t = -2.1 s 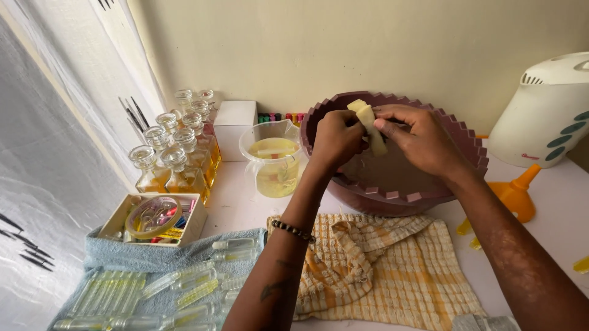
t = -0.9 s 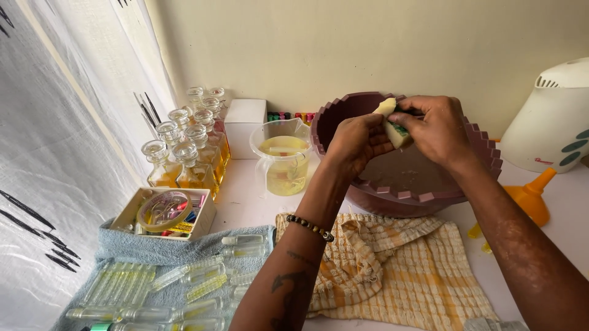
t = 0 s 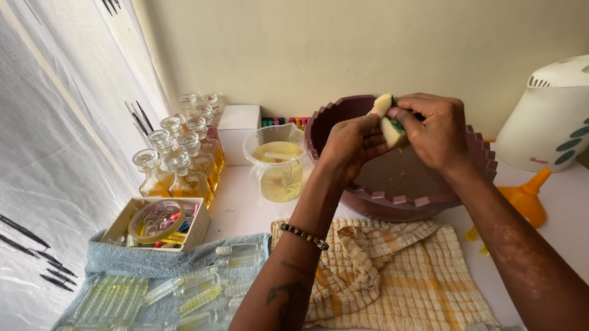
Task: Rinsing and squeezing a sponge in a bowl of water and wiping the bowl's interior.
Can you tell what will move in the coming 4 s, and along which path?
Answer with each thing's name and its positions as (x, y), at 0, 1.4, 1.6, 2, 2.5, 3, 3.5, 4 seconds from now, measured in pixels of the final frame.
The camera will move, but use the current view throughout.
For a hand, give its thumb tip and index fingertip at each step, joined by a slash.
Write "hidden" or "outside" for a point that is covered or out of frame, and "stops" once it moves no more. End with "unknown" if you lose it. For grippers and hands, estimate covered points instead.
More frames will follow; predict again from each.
right hand: (388, 108)/(389, 110) (382, 117)/(385, 113) (390, 114)/(394, 116) (380, 115)/(387, 111) (389, 110)/(394, 115) (382, 124)/(393, 116) (387, 114)/(399, 114) (386, 118)/(393, 114)

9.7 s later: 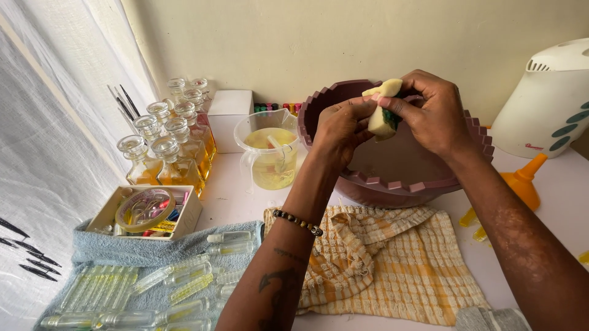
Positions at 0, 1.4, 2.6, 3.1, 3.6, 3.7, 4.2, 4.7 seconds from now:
yellow and green sponge: (385, 109) (387, 111) (387, 113) (391, 118) (389, 114) (394, 108) (392, 166) (399, 171)
left hand: (378, 99)/(376, 103) (382, 115)/(385, 95) (385, 103)/(386, 104) (390, 107)/(390, 100) (388, 105)/(389, 95) (376, 97)/(381, 96) (393, 114)/(388, 105) (380, 112)/(382, 108)
right hand: (381, 97)/(391, 97) (390, 88)/(397, 98) (387, 91)/(395, 99) (390, 92)/(401, 104) (393, 86)/(399, 100) (399, 85)/(408, 95) (403, 189)/(395, 189) (388, 162)/(383, 166)

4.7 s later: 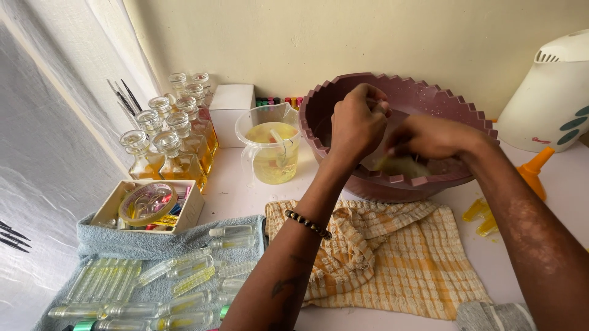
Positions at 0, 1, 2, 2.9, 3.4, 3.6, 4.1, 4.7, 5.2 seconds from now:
yellow and green sponge: (401, 165) (387, 97) (384, 100) (397, 106) (408, 166) (400, 124) (396, 108) (406, 103) (395, 100)
left hand: (383, 105)/(385, 101) (384, 96)/(379, 97) (370, 116)/(372, 114) (387, 114)/(386, 117) (383, 140)/(378, 150) (377, 121)/(373, 129) (388, 106)/(396, 102) (404, 101)/(407, 111) (387, 87)/(396, 100)
right hand: (391, 156)/(385, 160) (378, 111)/(374, 102) (395, 112)/(388, 125) (410, 116)/(399, 122) (395, 162)/(389, 175) (396, 106)/(387, 115) (380, 96)/(373, 86) (393, 82)/(394, 95) (389, 97)/(389, 91)

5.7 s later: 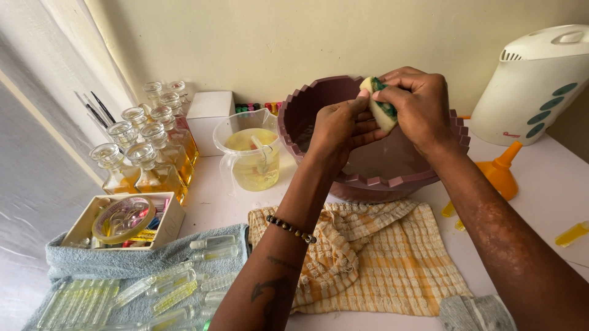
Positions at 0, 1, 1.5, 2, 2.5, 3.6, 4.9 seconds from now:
yellow and green sponge: (380, 104) (367, 99) (365, 95) (381, 143) (379, 168) (354, 102) (371, 134)
left hand: (369, 92)/(379, 106) (358, 98)/(366, 105) (363, 88)/(367, 104) (371, 99)/(367, 104) (364, 116)/(366, 118) (354, 99)/(352, 101) (360, 96)/(359, 105)
right hand: (375, 94)/(375, 94) (358, 90)/(359, 98) (369, 82)/(365, 103) (370, 130)/(369, 119) (380, 177)/(380, 180) (368, 100)/(360, 99) (382, 138)/(375, 132)

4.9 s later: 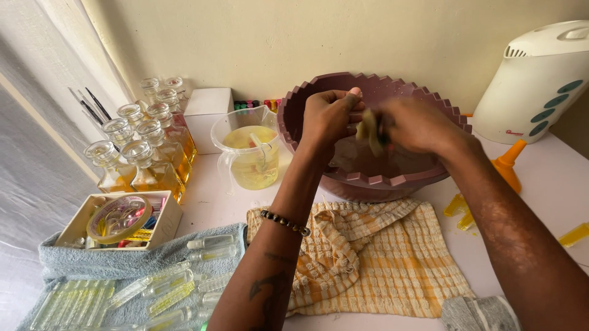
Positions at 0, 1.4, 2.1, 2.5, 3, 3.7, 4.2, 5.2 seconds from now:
yellow and green sponge: (372, 131) (362, 104) (369, 109) (362, 169) (370, 134) (354, 100) (363, 103) (369, 102)
left hand: (360, 92)/(359, 101) (356, 95)/(364, 103) (351, 93)/(353, 102) (341, 121)/(348, 114) (340, 107)/(347, 105) (348, 106)/(355, 97) (355, 101)/(358, 102) (360, 105)/(360, 97)
right hand: (383, 135)/(376, 128) (366, 99)/(363, 92) (382, 102)/(381, 107) (375, 188)/(360, 178) (369, 121)/(369, 125) (354, 102)/(358, 80) (368, 95)/(365, 94) (368, 96)/(366, 87)

